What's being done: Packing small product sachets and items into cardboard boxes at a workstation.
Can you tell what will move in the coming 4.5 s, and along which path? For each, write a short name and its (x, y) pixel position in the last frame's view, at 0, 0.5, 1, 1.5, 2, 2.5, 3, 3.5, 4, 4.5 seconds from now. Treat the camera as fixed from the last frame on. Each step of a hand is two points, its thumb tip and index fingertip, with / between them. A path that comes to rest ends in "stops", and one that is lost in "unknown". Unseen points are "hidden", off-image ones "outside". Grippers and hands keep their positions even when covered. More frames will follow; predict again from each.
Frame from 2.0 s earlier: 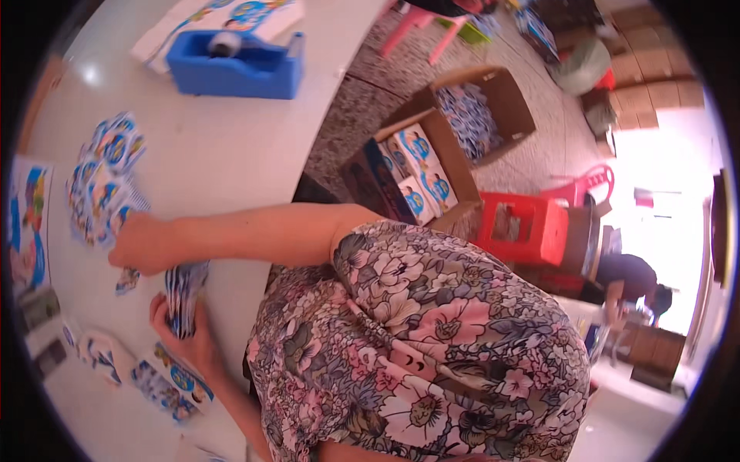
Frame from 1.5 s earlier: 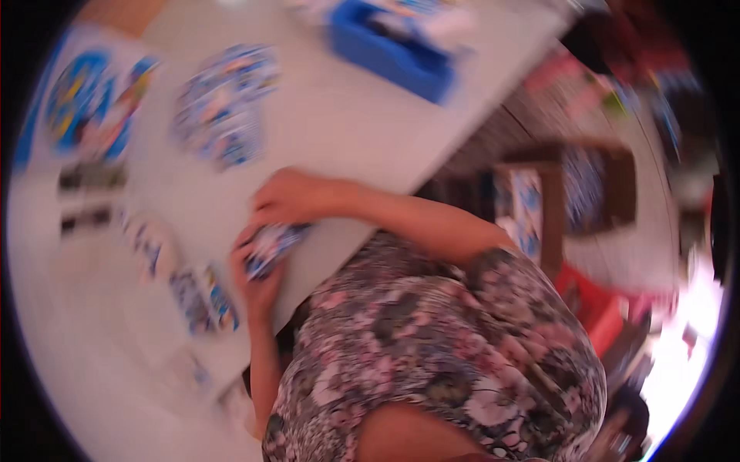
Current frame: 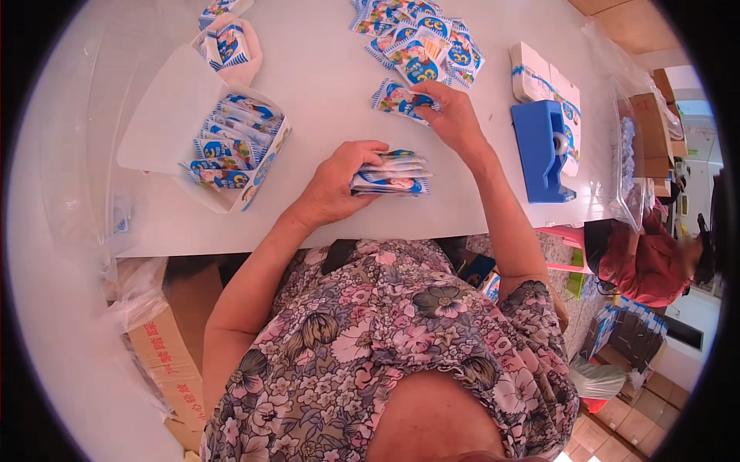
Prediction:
stack of blue and white sachets: (392, 174) (391, 177) (392, 172) (391, 171) (392, 154) (408, 144) (386, 139) (258, 106) (256, 105) (219, 161)
white and blue lidded product box: (235, 148) (235, 148) (235, 148) (235, 148) (235, 148) (235, 148) (235, 148) (225, 139) (242, 150) (218, 163)
clear-backed candy sachet: (432, 47) (432, 47) (432, 47) (386, 112) hidden hidden hidden hidden hidden hidden
left hand: (375, 194)/(378, 163) (377, 200)/(377, 170) (377, 197)/(377, 165) (376, 196)/(377, 161) (379, 200)/(347, 112) (422, 196)/(382, 99) (335, 227)/(293, 190) (263, 185)/(249, 147) (227, 183)/(240, 175) (186, 175)/(175, 170)
right hand: (418, 110)/(413, 90) (415, 94)/(417, 86) (412, 109)/(417, 112) (399, 114)/(400, 95) (400, 186)/(393, 121) (396, 196)/(415, 108) (394, 159)/(396, 103) (263, 142)/(256, 83) (252, 134)/(250, 82) (211, 183)/(221, 144)

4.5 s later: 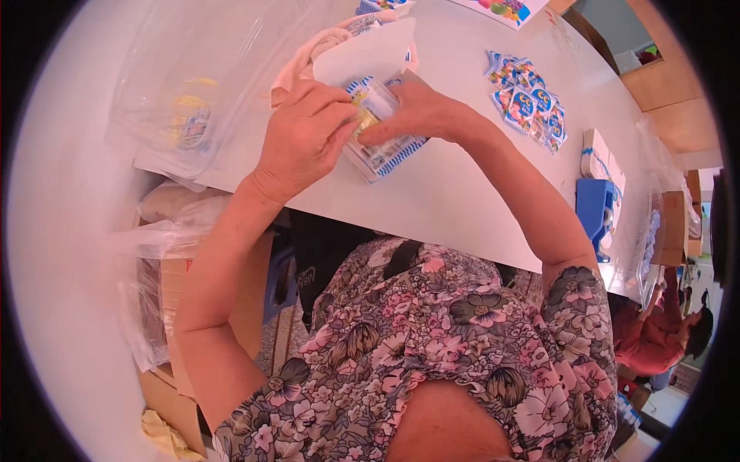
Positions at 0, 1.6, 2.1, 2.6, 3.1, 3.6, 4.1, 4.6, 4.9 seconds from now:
stack of blue and white sachets: (384, 127) (394, 111) (398, 109) (391, 111) (376, 113) hidden hidden hidden hidden
white and blue lidded product box: (370, 129) (380, 118) (383, 117) (379, 117) (378, 118) (391, 143) (388, 146) (421, 136) (422, 126)
left hand: (351, 122)/(350, 111) (392, 176)/(383, 123) (424, 180)/(406, 115) (421, 173)/(413, 112) (430, 163)/(426, 100) (409, 207)/(428, 153) (381, 190)/(375, 125) (406, 169)/(418, 127) (404, 168)/(419, 131)
right hand: (366, 142)/(370, 116) (408, 153)/(410, 98) (426, 109)/(423, 78) (395, 144)/(401, 86) (427, 110)/(415, 81) (375, 116)/(345, 123) (403, 165)/(371, 125) (454, 167)/(430, 134) (452, 167)/(433, 123)

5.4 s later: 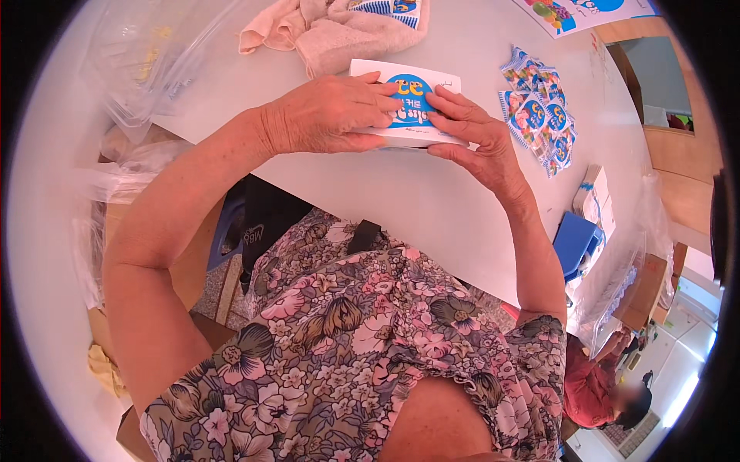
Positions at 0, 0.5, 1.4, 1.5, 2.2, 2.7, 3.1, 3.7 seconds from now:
white and blue lidded product box: (407, 105) (403, 103) (503, 185) (527, 208) (554, 231) stops
left hand: (370, 140)/(382, 122) (373, 147)/(383, 128) (477, 201)/(505, 177) (502, 221)/(530, 201) (533, 239)/(556, 224) stops
right hand: (432, 155)/(425, 114) (437, 151)/(430, 122) (571, 289)/(567, 289) (567, 287)/(557, 288) (547, 303)/(543, 301) (550, 253)/(538, 259) (548, 244)/(539, 253) (544, 241)/(530, 253)

